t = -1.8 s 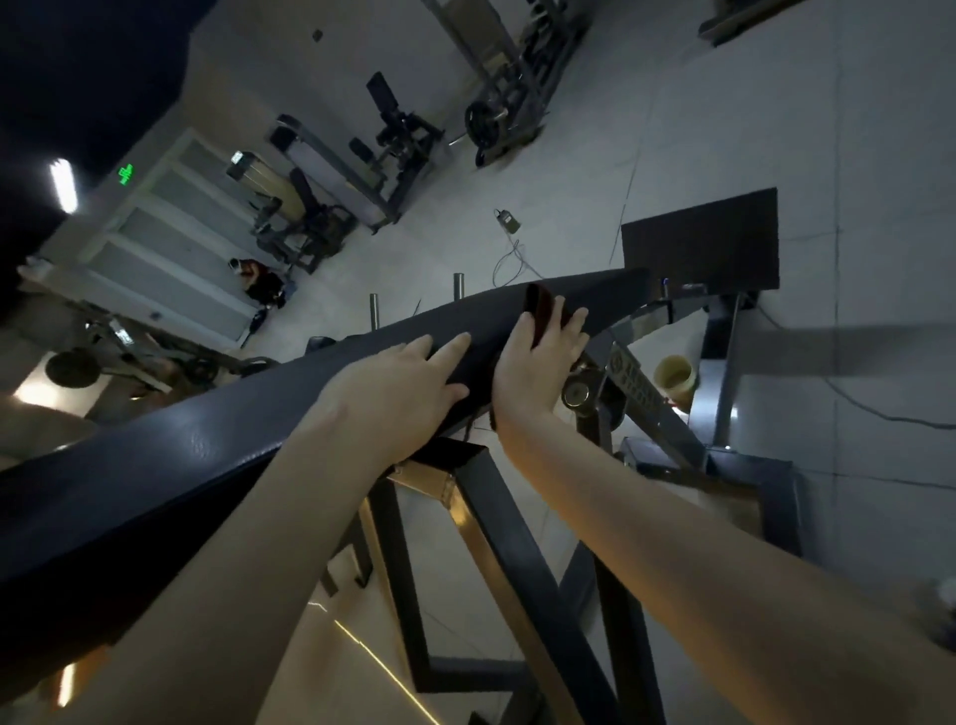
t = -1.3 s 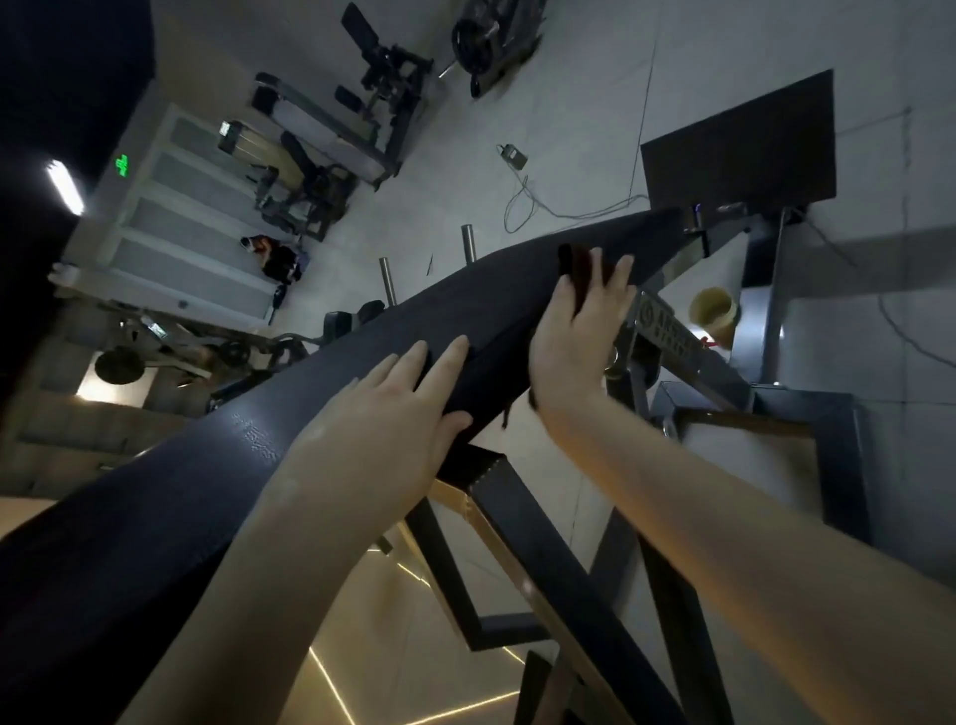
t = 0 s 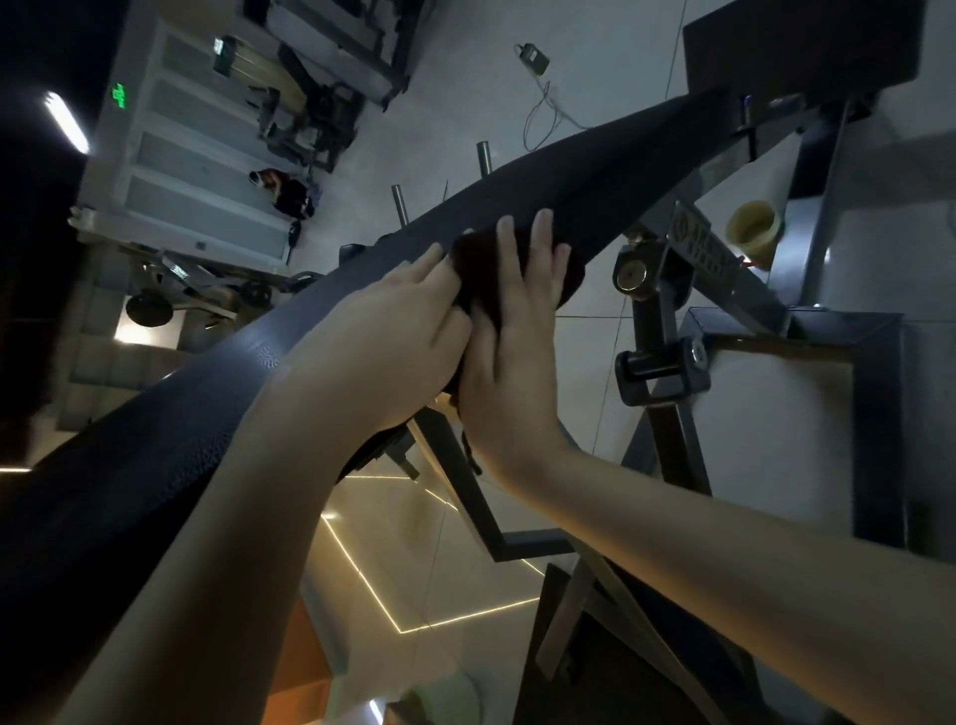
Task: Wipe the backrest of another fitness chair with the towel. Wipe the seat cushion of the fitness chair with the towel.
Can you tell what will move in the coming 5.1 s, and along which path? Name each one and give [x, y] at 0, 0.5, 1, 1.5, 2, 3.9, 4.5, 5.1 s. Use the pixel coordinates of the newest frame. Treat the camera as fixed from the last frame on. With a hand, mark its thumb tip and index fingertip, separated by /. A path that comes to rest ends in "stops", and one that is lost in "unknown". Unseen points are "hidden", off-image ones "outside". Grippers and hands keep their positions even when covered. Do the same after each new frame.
dark red towel: [584, 179] [557, 201] [571, 209] [718, 84] [634, 146] [481, 265] outside hidden

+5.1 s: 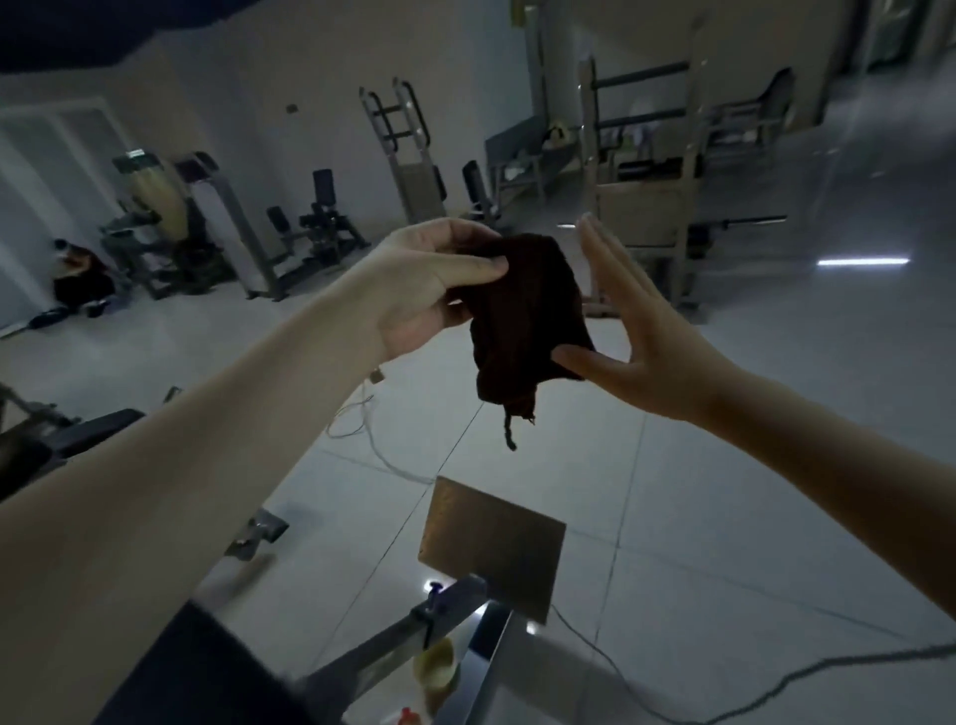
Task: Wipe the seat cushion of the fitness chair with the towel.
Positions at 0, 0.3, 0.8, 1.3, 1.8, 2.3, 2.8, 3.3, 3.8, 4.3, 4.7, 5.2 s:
dark red towel: [523, 318] [568, 182] [583, 143] [606, 91] [558, 98] [425, 79] [307, 130] [219, 158] [154, 221] [50, 300] [50, 369] [30, 411]
left hand: [503, 275]/[503, 245] [541, 139]/[548, 111] [569, 101]/[578, 82] [589, 70]/[596, 54] [535, 83]/[536, 74] [397, 69]/[396, 68] [284, 119]/[280, 116] [189, 153]/[197, 160] unknown
right hand: [546, 351]/[575, 226] [627, 190]/[614, 122] [615, 133]/[592, 108] [624, 84]/[613, 75] [573, 72]/[559, 78] [426, 53]/[428, 56] [293, 100]/[289, 99] [201, 138]/[195, 134] [164, 210]/[151, 230] [54, 283]/[47, 290] [43, 348]/[41, 374] [16, 411]/[22, 410]

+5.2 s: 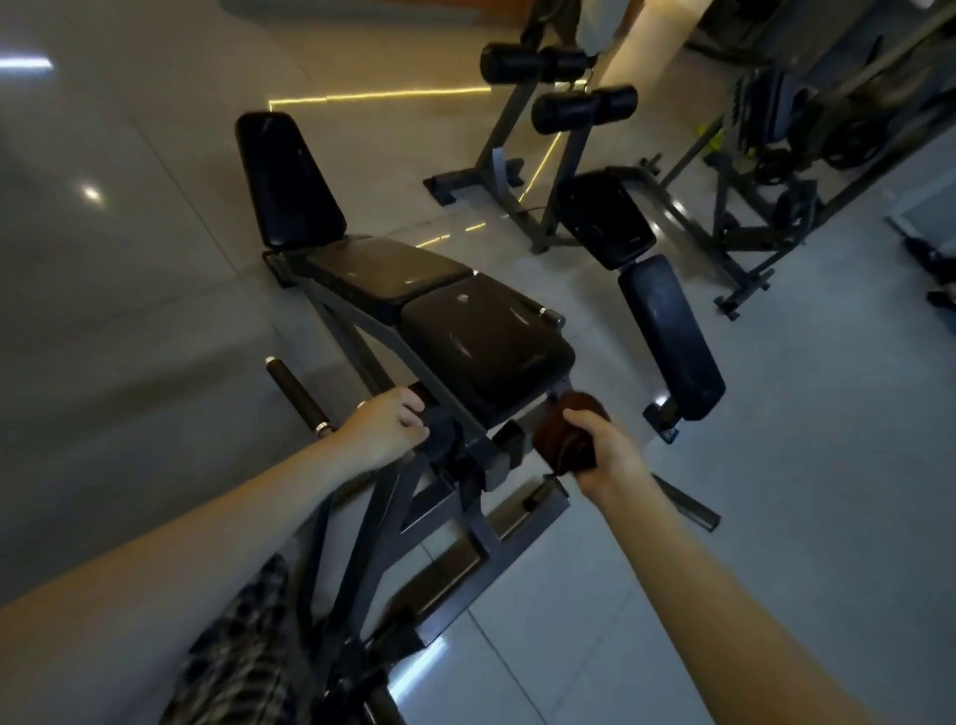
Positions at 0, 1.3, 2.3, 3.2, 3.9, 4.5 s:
dark red towel: [565, 432] [477, 323] [486, 317] [503, 338] [502, 317] [507, 312]
left hand: [431, 426]/[424, 409] [466, 365]/[433, 293] [471, 366]/[433, 289] [473, 357]/[433, 286] [475, 361]/[436, 285] [433, 314]/[399, 299]
right hand: [561, 414]/[580, 409] [475, 332]/[485, 303] [487, 323]/[491, 295] [507, 347]/[507, 317] [506, 324]/[511, 292] [507, 310]/[517, 286]

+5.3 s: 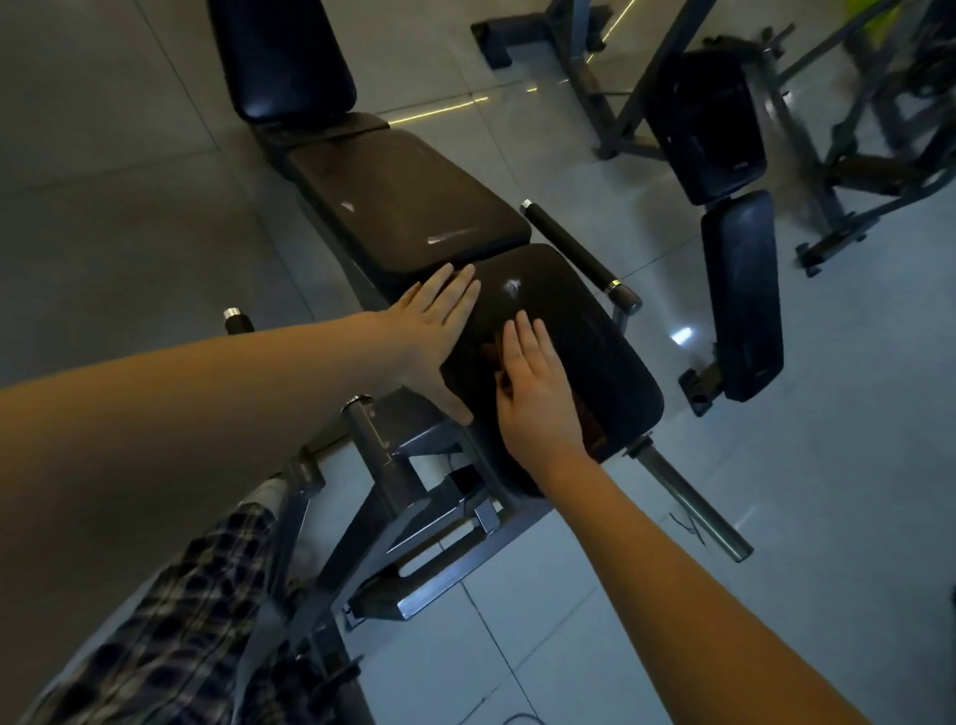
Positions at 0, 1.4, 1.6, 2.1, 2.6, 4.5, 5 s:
dark red towel: [502, 371] [504, 418] [509, 424] [490, 337] [509, 430] [506, 414] [495, 379]
right hand: [499, 364]/[512, 311] [483, 426]/[491, 361] [489, 448]/[477, 381] [495, 330]/[499, 276] [513, 434]/[502, 376] [501, 410]/[494, 359] [496, 374]/[493, 317]

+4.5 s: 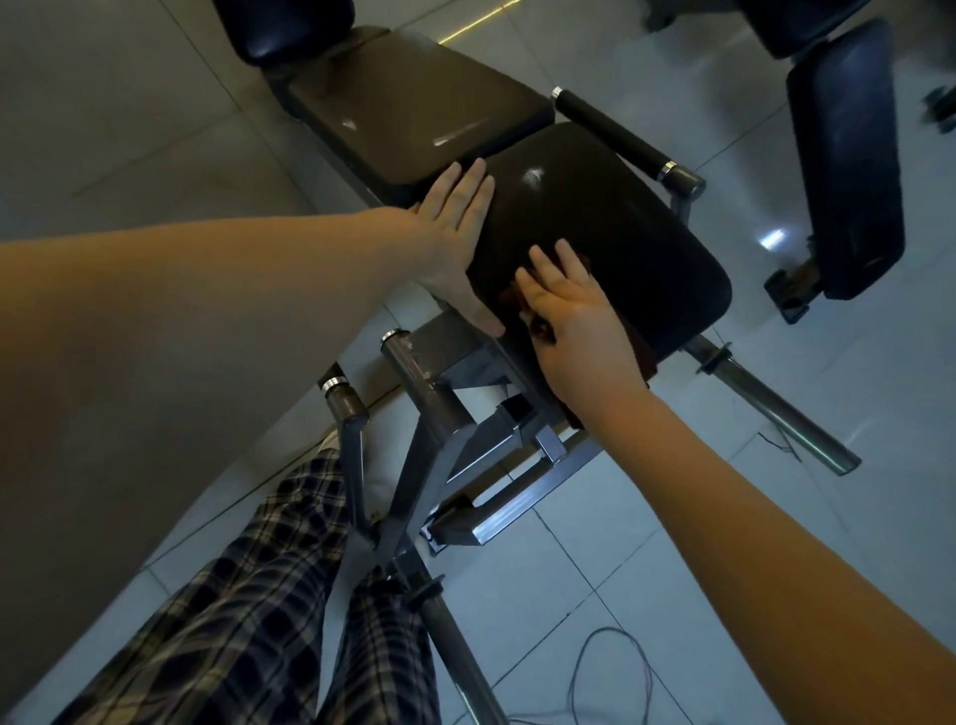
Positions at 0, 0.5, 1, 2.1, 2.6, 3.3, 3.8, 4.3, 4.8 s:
dark red towel: [538, 323] [521, 286] [519, 291] [532, 208] [573, 312] [585, 159] [612, 293] [581, 172] [622, 266]
right hand: [532, 319]/[518, 263] [522, 280]/[511, 215] [522, 278]/[504, 220] [536, 204]/[545, 144] [585, 327]/[594, 255] [598, 150]/[603, 95] [620, 304]/[609, 249] [587, 157]/[580, 101] [631, 273]/[621, 214]

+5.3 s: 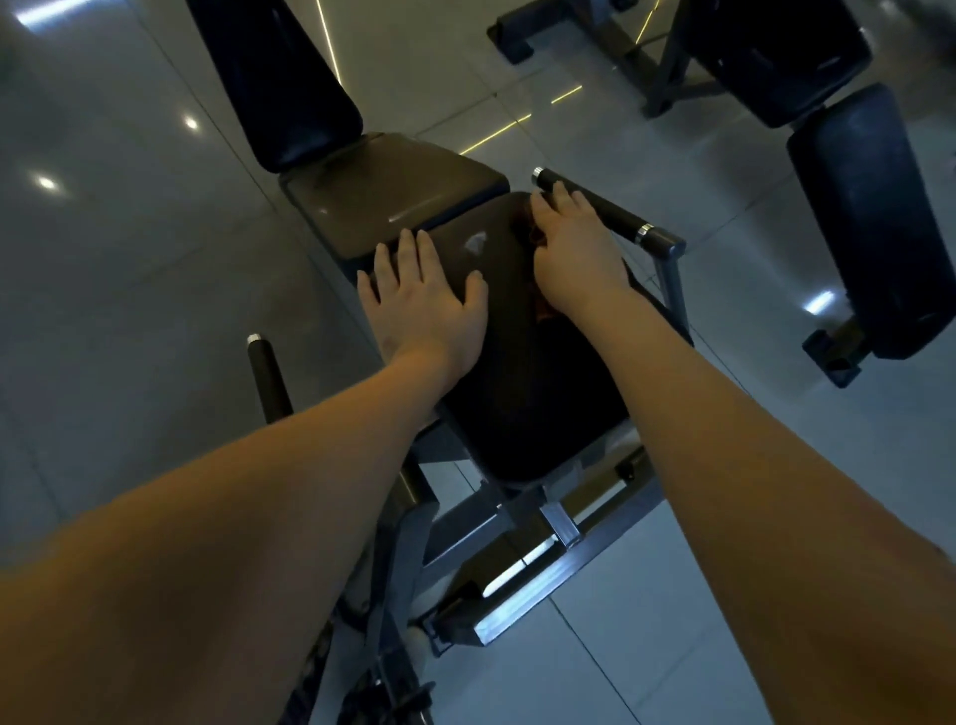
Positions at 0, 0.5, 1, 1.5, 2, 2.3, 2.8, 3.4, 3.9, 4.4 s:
dark red towel: [538, 251] [575, 306] [560, 361] [620, 329] [527, 410] [633, 324] [528, 396] [572, 388] [561, 515] [651, 365]
left hand: [467, 266]/[414, 226] [466, 265]/[412, 225] [472, 267]/[416, 228] [470, 271]/[414, 230] [472, 272]/[414, 233] [471, 276]/[413, 233] [470, 275]/[412, 231] [471, 306]/[454, 253] [625, 370]/[660, 327] [610, 365]/[655, 313]
right hand: [544, 238]/[538, 185] [586, 305]/[583, 248] [567, 380]/[588, 309] [634, 332]/[666, 276] [511, 449]/[547, 372] [651, 323]/[678, 270] [510, 421]/[543, 364] [571, 403]/[605, 338] [573, 514]/[633, 493] [695, 364]/[733, 339]

